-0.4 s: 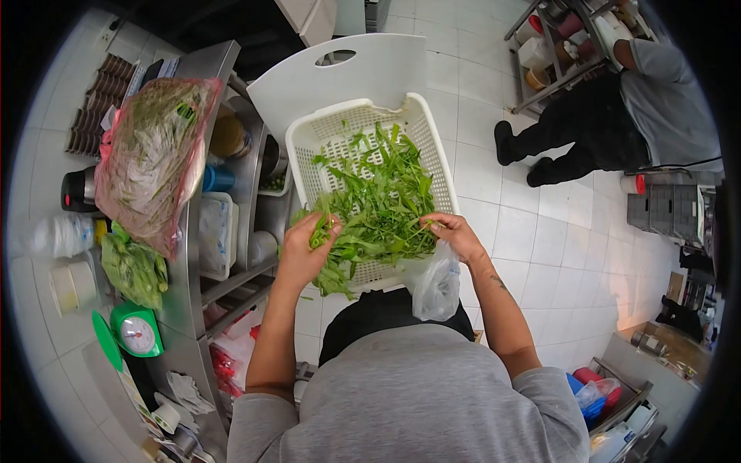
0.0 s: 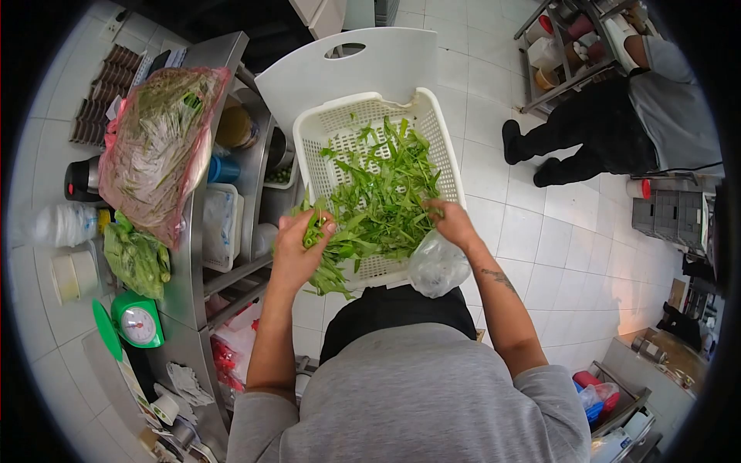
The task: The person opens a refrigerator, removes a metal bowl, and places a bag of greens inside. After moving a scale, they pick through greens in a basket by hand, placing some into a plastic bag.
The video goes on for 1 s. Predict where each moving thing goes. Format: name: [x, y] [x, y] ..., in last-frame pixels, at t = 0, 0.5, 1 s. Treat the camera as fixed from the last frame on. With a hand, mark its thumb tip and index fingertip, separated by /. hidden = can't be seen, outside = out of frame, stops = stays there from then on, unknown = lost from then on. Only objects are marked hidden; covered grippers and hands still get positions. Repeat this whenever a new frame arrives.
clear plastic bag: [438, 264] [419, 260] [443, 274]
left hand: [331, 224]/[326, 219] [336, 241]/[328, 232] [324, 229]/[317, 225]
right hand: [427, 218]/[419, 200] [402, 211]/[404, 199] [439, 227]/[439, 209]

